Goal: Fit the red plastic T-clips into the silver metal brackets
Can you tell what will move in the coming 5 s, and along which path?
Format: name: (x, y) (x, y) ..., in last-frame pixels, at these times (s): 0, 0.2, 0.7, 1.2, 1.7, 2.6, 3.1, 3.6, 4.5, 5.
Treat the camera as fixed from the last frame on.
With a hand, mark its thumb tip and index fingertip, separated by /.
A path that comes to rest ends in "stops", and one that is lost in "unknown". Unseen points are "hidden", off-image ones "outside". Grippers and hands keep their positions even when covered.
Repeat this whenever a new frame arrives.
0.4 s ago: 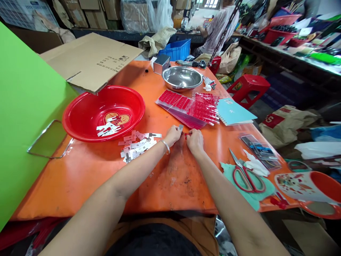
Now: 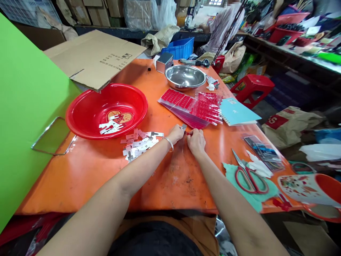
silver metal bracket: (183, 128) (184, 128) (181, 131) (177, 167) (176, 168) (176, 168) (176, 168) (177, 169) stops
red plastic T-clip: (189, 133) (191, 136) (197, 145) (182, 168) (181, 169) (179, 168) (178, 168) (179, 167) (180, 167) (179, 172)
left hand: (185, 130)/(184, 131) (184, 130)/(184, 130) (182, 131)/(183, 131) (181, 174)/(182, 168) (183, 173)/(182, 168) (181, 173)/(182, 168) (180, 170)/(181, 168) (181, 171)/(182, 169) (182, 172)/(183, 172) (185, 174)/(185, 173)
right hand: (190, 135)/(189, 133) (190, 135)/(190, 134) (195, 146)/(200, 145) (179, 169)/(186, 167) (177, 170)/(184, 168) (179, 168)/(183, 168) (182, 168)/(183, 169) (181, 165)/(184, 166) (180, 167)/(181, 166) (180, 165)/(181, 168)

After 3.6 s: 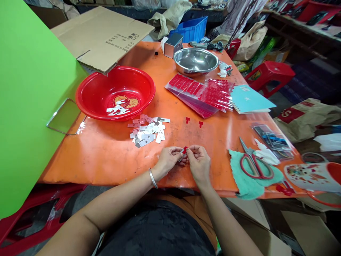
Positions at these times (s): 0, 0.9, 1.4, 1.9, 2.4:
silver metal bracket: (183, 151) (183, 153) (184, 153) (118, 101) hidden
red plastic T-clip: (185, 150) (186, 149) (185, 154) (121, 100) hidden
left hand: (186, 153)/(188, 152) (187, 154)/(188, 154) (191, 155)/(191, 155) (116, 100)/(122, 96) (121, 107)/(124, 104)
right hand: (187, 148)/(190, 149) (186, 149)/(187, 149) (186, 148)/(186, 151) (167, 135)/(163, 136) (156, 130)/(153, 129)

